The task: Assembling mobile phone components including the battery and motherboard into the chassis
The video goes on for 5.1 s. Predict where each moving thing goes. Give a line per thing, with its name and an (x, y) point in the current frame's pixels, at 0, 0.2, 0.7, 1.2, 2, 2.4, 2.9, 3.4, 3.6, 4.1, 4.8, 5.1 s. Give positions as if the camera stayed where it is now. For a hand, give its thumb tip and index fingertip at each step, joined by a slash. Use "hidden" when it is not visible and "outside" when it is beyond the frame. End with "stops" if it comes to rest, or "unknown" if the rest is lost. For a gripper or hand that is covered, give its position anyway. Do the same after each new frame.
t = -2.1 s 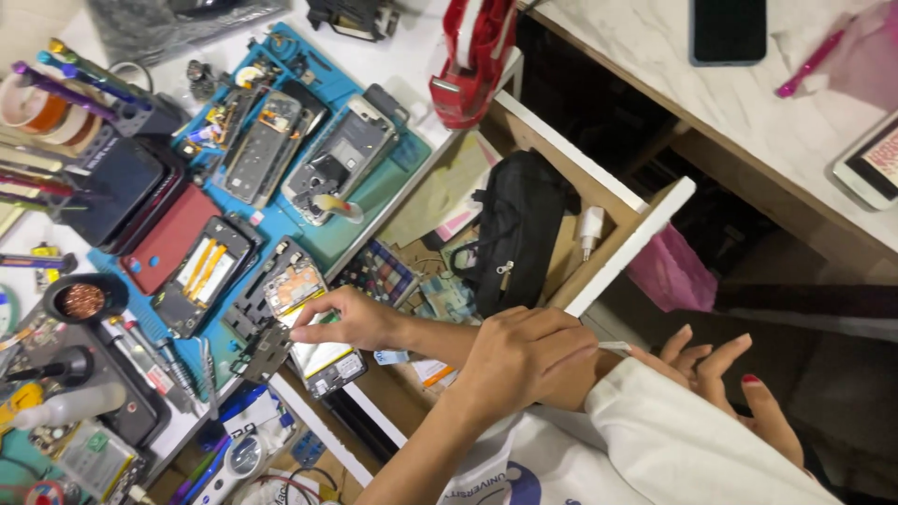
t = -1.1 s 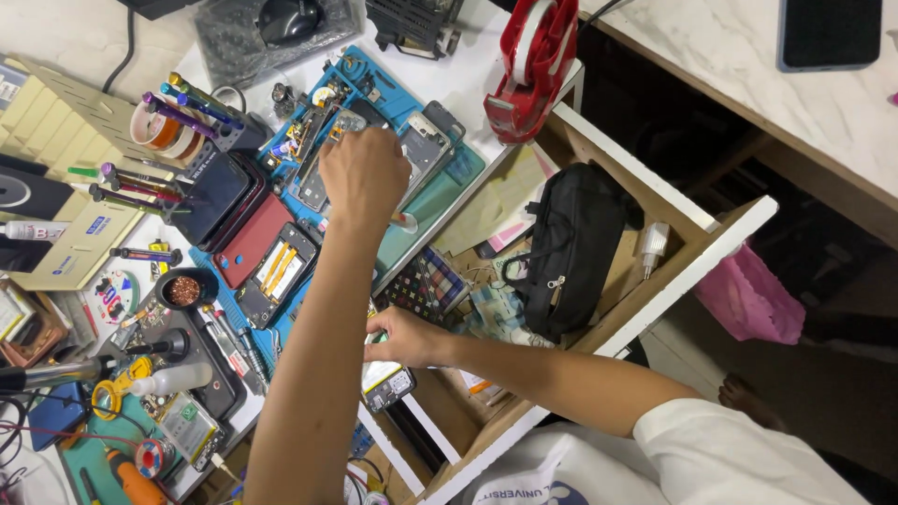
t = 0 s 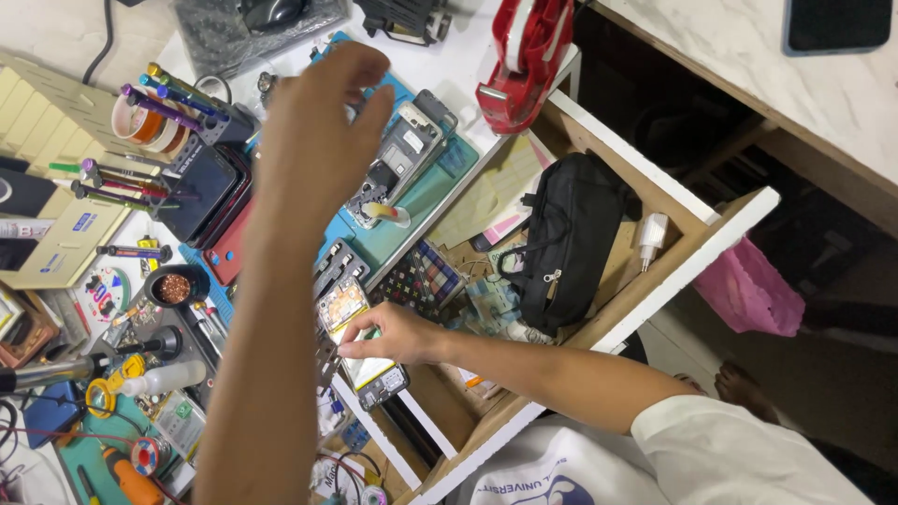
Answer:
open phone chassis with battery: (361, 344) (359, 347) (344, 352) (343, 354) (329, 388) (325, 387) (328, 387) (325, 391) (325, 393) (333, 388) (339, 388) (341, 384)
black motherboard cover plate: (328, 365) (316, 365) (314, 362) (300, 376) (284, 367) (277, 368) (284, 367) (288, 367) (289, 368) (295, 365) (308, 361) (315, 360)
left hand: (382, 95)/(384, 71) (192, 237)/(168, 208) (268, 418)/(214, 409) (298, 398)/(238, 386) (295, 386)/(198, 376) (288, 389)/(168, 391) (296, 389)/(177, 386) (306, 384)/(187, 380) (305, 386)/(186, 383) (306, 385)/(188, 383) (287, 389)/(278, 363) (302, 380)/(296, 361)
right hand: (342, 351)/(343, 350) (340, 349)/(343, 351) (329, 355)/(335, 351) (335, 362)/(340, 360) (319, 377)/(301, 301) (314, 383)/(291, 310) (321, 380)/(296, 310) (317, 386)/(294, 310) (319, 382)/(295, 309) (323, 371)/(301, 303) (328, 358)/(303, 306) (328, 352)/(306, 325)

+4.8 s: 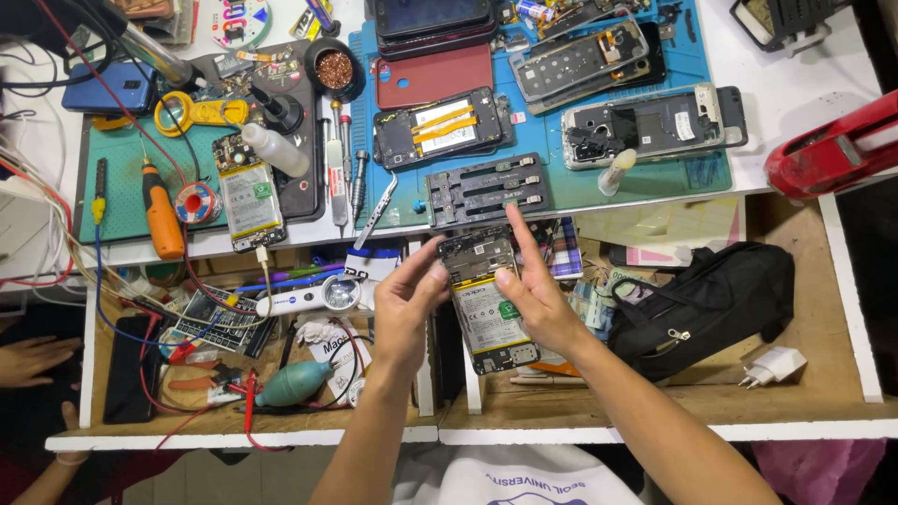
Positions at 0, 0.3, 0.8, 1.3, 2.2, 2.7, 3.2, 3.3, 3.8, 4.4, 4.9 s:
open phone chassis with battery: (490, 303) (492, 301) (496, 304) (498, 307) (502, 307) (501, 305) (502, 307) (503, 308) (507, 311) (507, 317) (508, 320)
black motherboard cover plate: (477, 257) (481, 261) (484, 263) (488, 268) (491, 267) (493, 266) (494, 269) (496, 269) (498, 272) (496, 277) (494, 282)
left hand: (444, 268)/(435, 234) (458, 270)/(457, 246) (457, 275)/(458, 254) (459, 271)/(467, 260) (470, 283)/(469, 256) (470, 279)/(469, 252) (469, 280)/(470, 253) (470, 280)/(471, 254) (474, 278)/(478, 258) (462, 271)/(469, 258) (462, 269)/(467, 251)
right hand: (504, 271)/(511, 204) (507, 265)/(493, 223) (506, 265)/(493, 246) (508, 260)/(498, 263) (507, 262)/(498, 259) (506, 253)/(491, 253) (506, 257)/(494, 270) (507, 260)/(503, 272) (507, 258)/(509, 282) (499, 266)/(507, 284) (489, 273)/(503, 290)

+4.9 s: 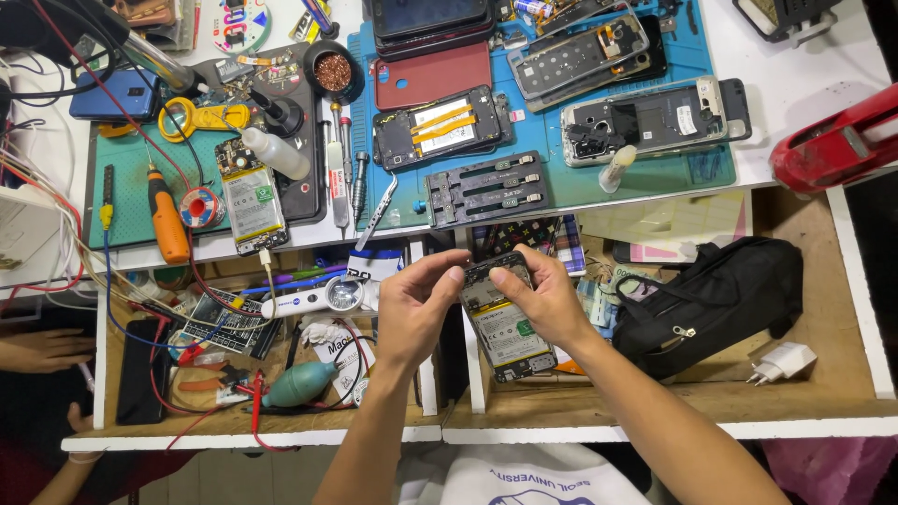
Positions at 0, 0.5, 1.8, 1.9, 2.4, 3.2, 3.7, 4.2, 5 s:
open phone chassis with battery: (508, 318) (507, 330) (507, 316) (506, 316) (509, 317) (512, 317) (516, 301) (522, 290) (519, 298)
black motherboard cover plate: (494, 281) (502, 284) (494, 271) (493, 271) (498, 275) (502, 277) (510, 257) (524, 244) (523, 253)
left hand: (461, 268)/(466, 250) (495, 279)/(492, 268) (470, 272)/(469, 242) (478, 274)/(477, 249) (482, 273)/(481, 257) (488, 267)/(486, 257) (475, 271)/(467, 236) (492, 276)/(488, 256) (497, 267)/(495, 261)
right hand: (489, 272)/(504, 289) (470, 279)/(493, 305) (489, 273)/(487, 275) (489, 272)/(487, 277) (499, 278)/(508, 291) (486, 285)/(497, 288) (504, 256)/(505, 258) (519, 242)/(521, 230) (509, 256)/(512, 249)

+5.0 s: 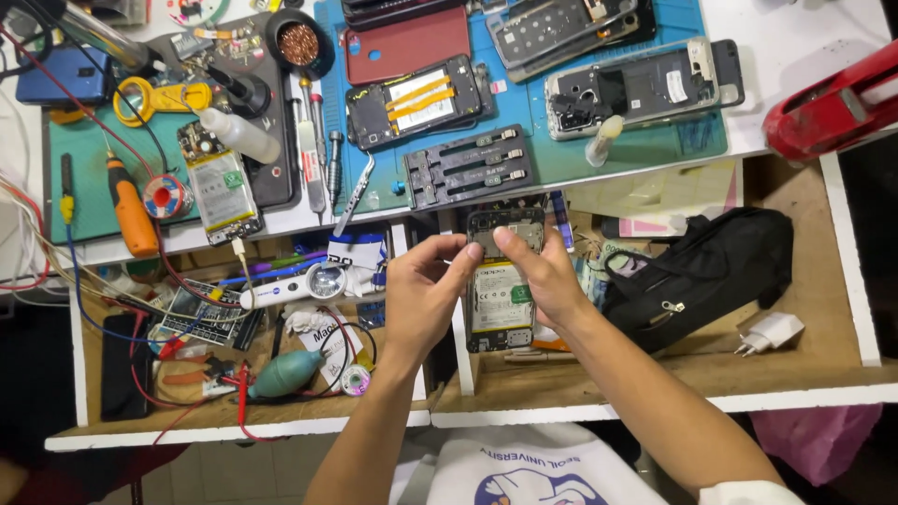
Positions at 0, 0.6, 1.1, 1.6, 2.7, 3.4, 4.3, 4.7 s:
left hand: (478, 248)/(476, 241) (476, 241)/(476, 233) (477, 247)/(480, 237) (475, 250)/(481, 246) (478, 248)/(482, 248) (461, 237)/(465, 237) (466, 245)/(471, 241) (466, 245)/(470, 240)
right hand: (490, 236)/(494, 228) (491, 221)/(493, 232) (491, 233)/(495, 241) (502, 238)/(496, 237) (499, 233)/(495, 247) (486, 246)/(484, 222) stops

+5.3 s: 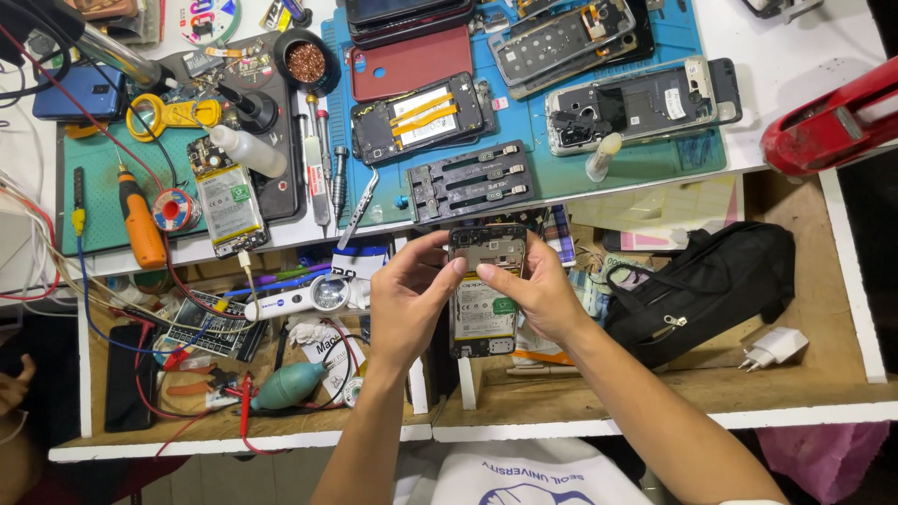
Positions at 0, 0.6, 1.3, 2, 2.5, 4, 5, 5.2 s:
open phone chassis with battery: (485, 290) (495, 283) (497, 283) (495, 292) (495, 292) (499, 295) stops
black motherboard cover plate: (487, 248) (501, 234) (497, 235) (498, 242) stops
silver precision screwdriver: (340, 181) (339, 178) (304, 172) (471, 244) (480, 243) (485, 240) (485, 241) (468, 232)
left hand: (466, 263)/(454, 236) (365, 219)/(357, 205) (319, 187)/(304, 179) (463, 253)/(454, 225) (473, 256)/(490, 229) (490, 253)/(497, 219) (491, 250)/(504, 209) (476, 237)/(473, 196)
right hand: (479, 270)/(486, 238) (490, 247)/(498, 217) (493, 247)/(495, 218) (486, 245)/(483, 226) (485, 249)/(481, 231) (489, 249)/(483, 244) stops

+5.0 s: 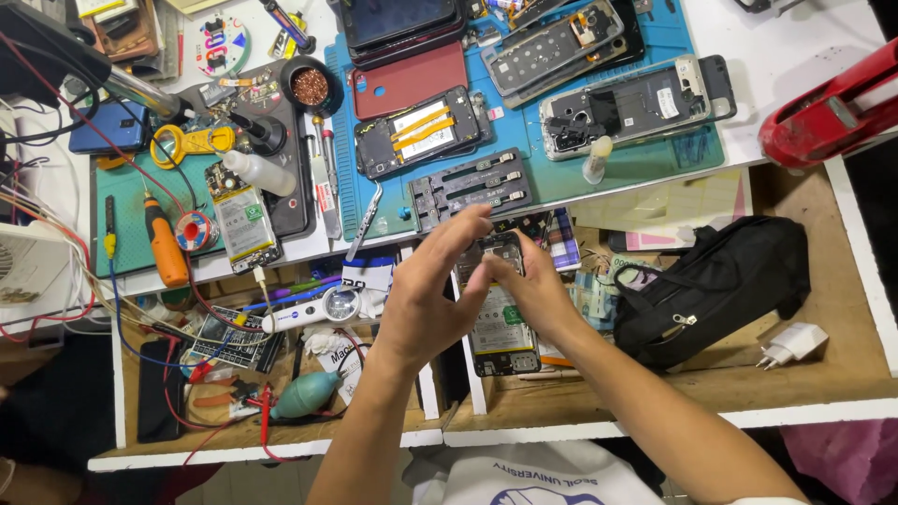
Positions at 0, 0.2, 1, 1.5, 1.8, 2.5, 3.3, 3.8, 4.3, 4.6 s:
open phone chassis with battery: (498, 306) (499, 303) (348, 404) (509, 284) (504, 289) (506, 288) (495, 290) (492, 292) (491, 290) (494, 278)
black motherboard cover plate: (494, 255) (495, 252) (504, 240) (510, 233) (507, 238) (522, 233) (520, 240) (519, 242) (514, 238) (501, 228)
silver precision screwdriver: (474, 247) (459, 239) (367, 219) (321, 209) stops
left hand: (484, 255)/(491, 216) (470, 243)/(462, 204) (228, 370)/(206, 317) (481, 249)/(476, 204) (487, 263)/(496, 206) (505, 255)/(518, 217) (495, 241)/(539, 197) (492, 246)/(544, 198) (484, 249)/(545, 176) (409, 201)/(390, 124)
right hand: (484, 259)/(481, 258) (487, 257)/(481, 252) (348, 344)/(348, 336) (509, 275)/(499, 218) (510, 282)/(499, 222) (516, 273)/(509, 211) (498, 266)/(512, 189) (498, 275)/(512, 190) (496, 262)/(511, 187) (501, 260)/(519, 188)

